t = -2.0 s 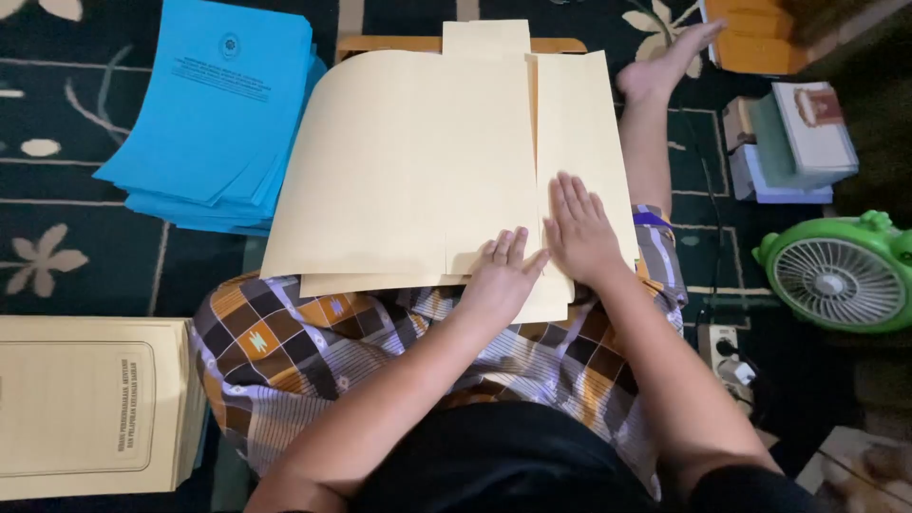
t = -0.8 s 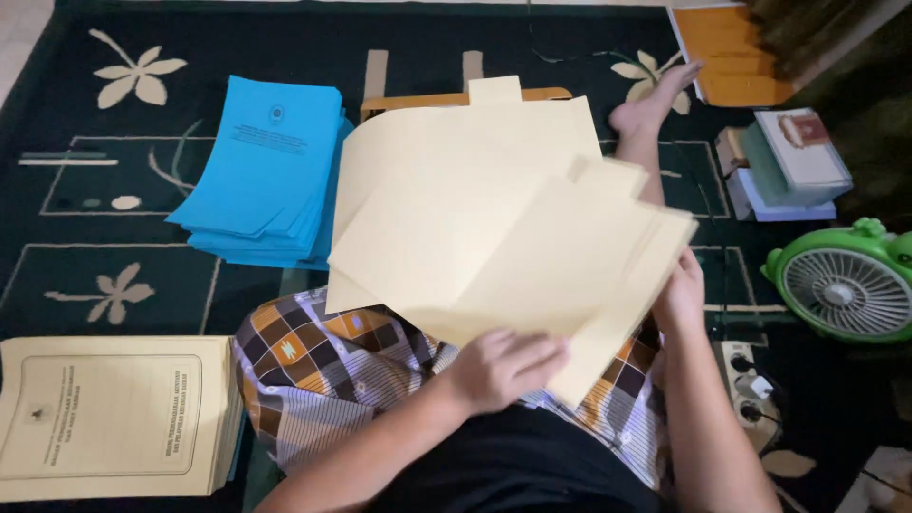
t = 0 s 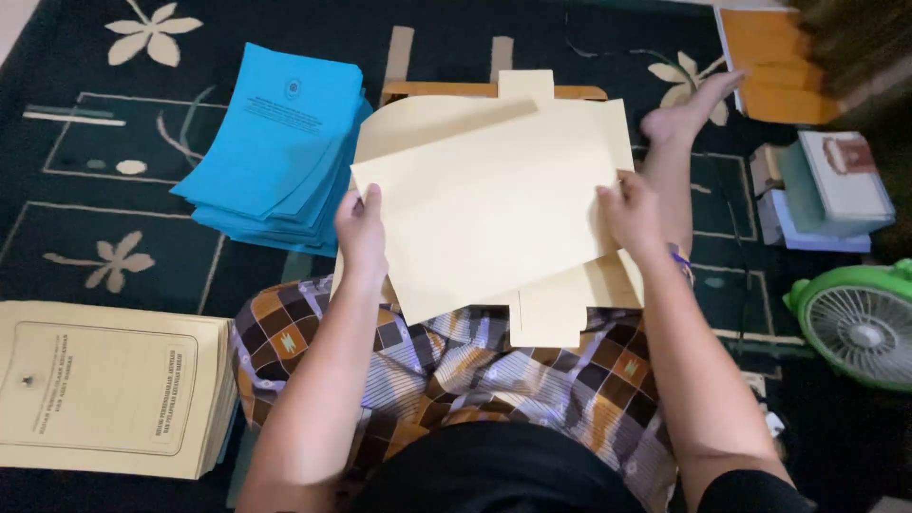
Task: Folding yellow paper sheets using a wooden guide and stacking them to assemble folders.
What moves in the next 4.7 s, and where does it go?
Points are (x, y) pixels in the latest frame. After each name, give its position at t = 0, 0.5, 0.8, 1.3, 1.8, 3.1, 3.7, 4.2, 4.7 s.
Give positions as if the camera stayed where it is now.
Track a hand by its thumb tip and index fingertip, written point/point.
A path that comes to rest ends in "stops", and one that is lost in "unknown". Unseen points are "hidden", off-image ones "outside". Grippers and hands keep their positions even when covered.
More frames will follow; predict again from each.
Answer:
yellow paper folder: (487, 211) (481, 227) (479, 232) (483, 225) (475, 228) (472, 223) (487, 225) (577, 214) (129, 275)
left hand: (377, 188)/(381, 192) (451, 215)/(429, 181) (441, 206)/(432, 178) (433, 204)/(415, 177) (424, 206)/(419, 182) (435, 317)/(430, 282) (430, 304)/(433, 307) (391, 350)/(400, 361) (163, 448)/(188, 470)
right hand: (602, 187)/(614, 170) (533, 198)/(549, 169) (455, 208)/(462, 173) (556, 202)/(571, 172) (434, 220)/(438, 182) (443, 185)/(456, 151) (593, 250)/(630, 221) (550, 291)/(577, 250) (338, 278)/(333, 266)

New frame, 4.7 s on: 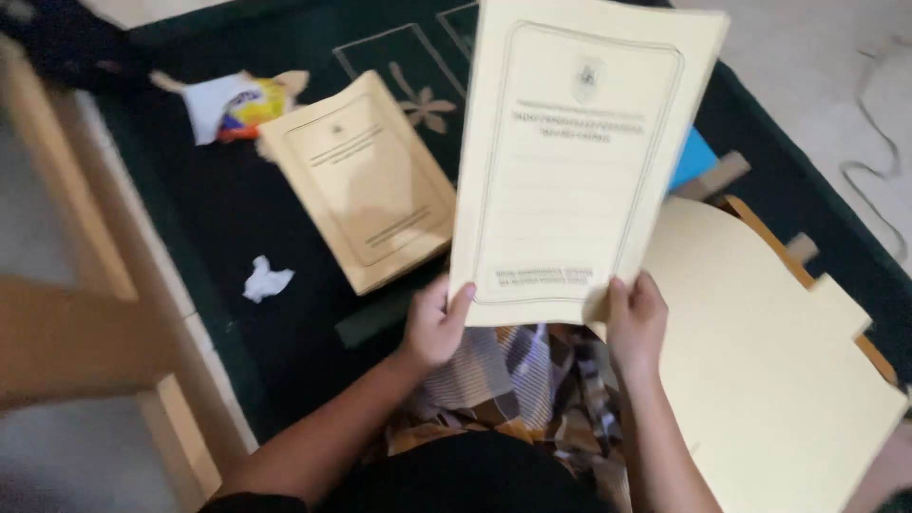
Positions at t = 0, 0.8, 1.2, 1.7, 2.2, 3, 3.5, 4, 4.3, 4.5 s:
yellow paper folder: (570, 164) (364, 169) (365, 170) (382, 165) (399, 196) stops
yellow paper folder: (762, 363) (762, 363) (762, 363) (762, 363) (826, 383) (859, 414) (817, 392) (816, 389) (822, 393) (797, 391)
left hand: (476, 279)/(466, 306) (394, 280)/(335, 229) (390, 286)/(339, 235) (401, 277)/(369, 228) (700, 461)/(736, 438) (722, 441)/(737, 446) (714, 436)/(727, 432) (708, 428)/(729, 434) (731, 465)/(734, 431) (704, 464)/(733, 437)
right hand: (625, 288)/(626, 277) (449, 194)/(453, 175) (442, 202)/(457, 175) (511, 237)/(531, 197) (715, 504)/(759, 474) (744, 466)/(777, 458) (751, 462)/(784, 468) (753, 453)/(789, 457) (790, 477)/(825, 486) (788, 486)/(831, 502)

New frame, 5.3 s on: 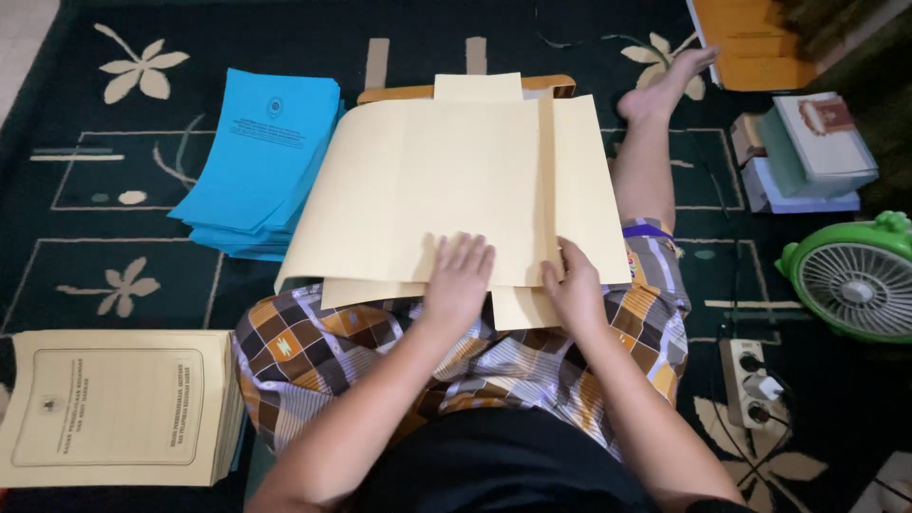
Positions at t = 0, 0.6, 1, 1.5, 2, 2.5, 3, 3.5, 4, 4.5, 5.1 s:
yellow paper folder: (435, 192) (424, 194) (422, 193) (414, 198) (414, 197) (415, 196) (476, 278) (514, 280) (470, 202) (475, 218) (466, 218)
left hand: (480, 277)/(495, 251) (492, 285)/(533, 265) (496, 283)/(529, 265) (477, 287)/(522, 263) (491, 284)/(523, 264) (500, 259)/(527, 231) (494, 401)/(523, 410) (472, 412)/(482, 402) (375, 195)/(364, 190) (418, 209)/(398, 177) (413, 201)/(396, 176)
right hand: (547, 263)/(559, 237) (529, 212)/(536, 184) (527, 240)/(536, 209) (610, 93)/(618, 86) (508, 137)/(527, 112) (556, 190)/(557, 182) (624, 277)/(633, 247) (680, 276)/(668, 245) (569, 166)/(581, 136) (533, 182)/(541, 159) (491, 145)/(510, 118)

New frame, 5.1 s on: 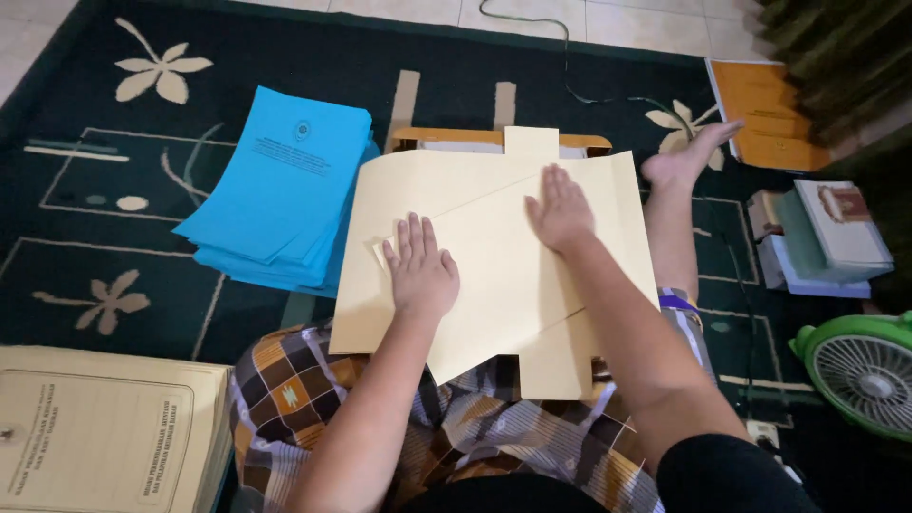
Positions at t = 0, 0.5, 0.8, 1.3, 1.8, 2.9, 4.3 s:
yellow paper folder: (492, 271) (489, 268) (489, 272) (500, 268) (488, 267) (494, 260) outside
left hand: (444, 252)/(427, 223) (434, 263)/(414, 234) (429, 263)/(414, 233) (431, 263)/(413, 233) (430, 264)/(416, 231) (457, 357)/(452, 318) outside
right hand: (524, 200)/(544, 173) (536, 257)/(557, 229) (446, 240)/(455, 204) (567, 249)/(590, 221) (477, 218)/(489, 186) (538, 215)/(566, 191) (189, 358)/(170, 346)

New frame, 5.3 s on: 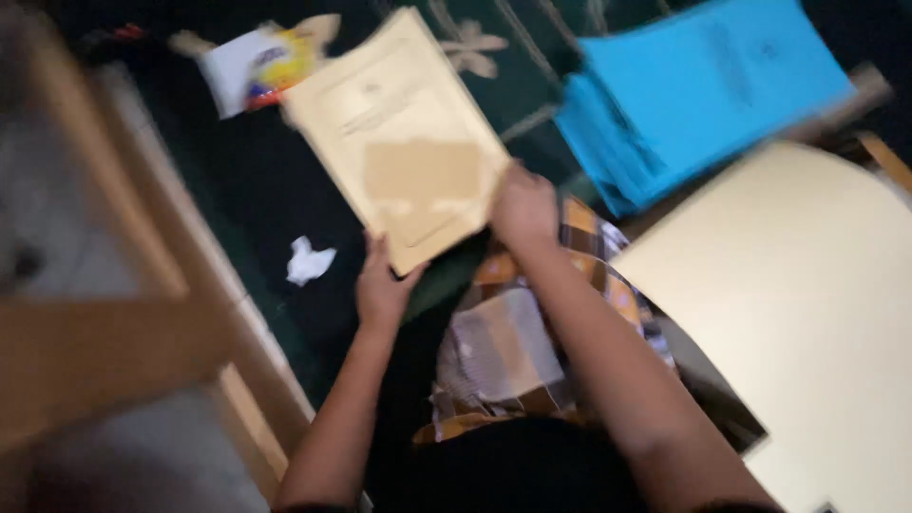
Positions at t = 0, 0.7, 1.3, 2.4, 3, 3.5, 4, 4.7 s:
yellow paper folder: (399, 143) (449, 178) stops
yellow paper folder: (791, 306) (849, 351) (883, 375) (865, 361) (852, 359) (853, 352) (856, 341) (822, 308)
left hand: (425, 268)/(381, 236) (762, 415)/(789, 415) (754, 497)/(817, 477) (800, 460)/(827, 459) (773, 458)/(815, 439) (793, 455)/(805, 453) (820, 455)/(834, 463) (853, 491)/(876, 499)
right hand: (494, 195)/(500, 170) (795, 490)/(818, 475) outside/(831, 503) (806, 483)/(847, 464) (834, 470)/(878, 466) outside outside (894, 507)/outside

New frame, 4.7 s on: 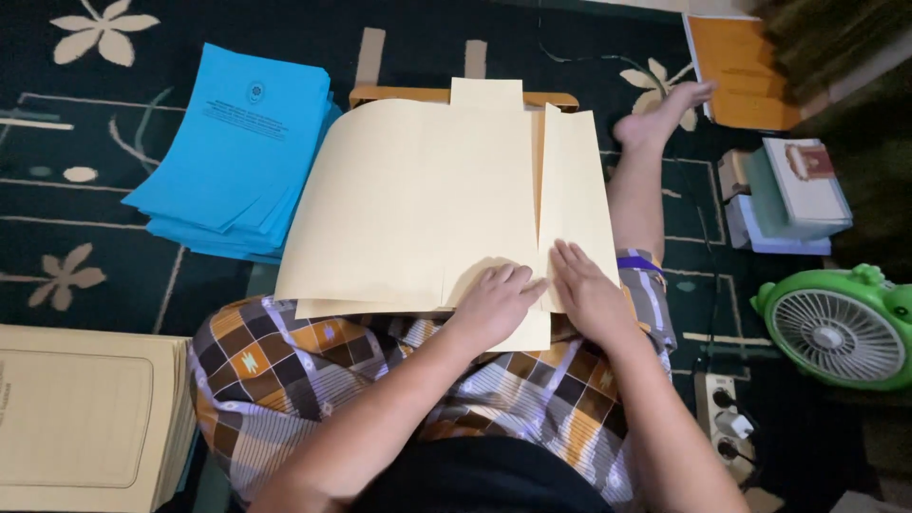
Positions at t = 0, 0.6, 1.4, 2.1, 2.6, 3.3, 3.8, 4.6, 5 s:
yellow paper folder: (425, 207) (428, 205) (425, 211) (479, 305) (474, 243) (463, 225) (452, 224) stops
left hand: (528, 297)/(545, 285) (531, 312)/(550, 281) (525, 290)/(546, 272) (478, 427)/(516, 433) (393, 334)/(407, 330) (368, 207)/(339, 195) (405, 208)/(393, 180) (391, 216)/(377, 186) (412, 210)/(403, 181)
right hand: (557, 278)/(551, 248) (538, 227)/(550, 197) (576, 187)/(561, 171) (704, 180)/(703, 155) (587, 215)/(584, 193) (542, 200)/(562, 179) (433, 197)/(438, 166) (526, 202)/(544, 172) (469, 193)/(490, 161)

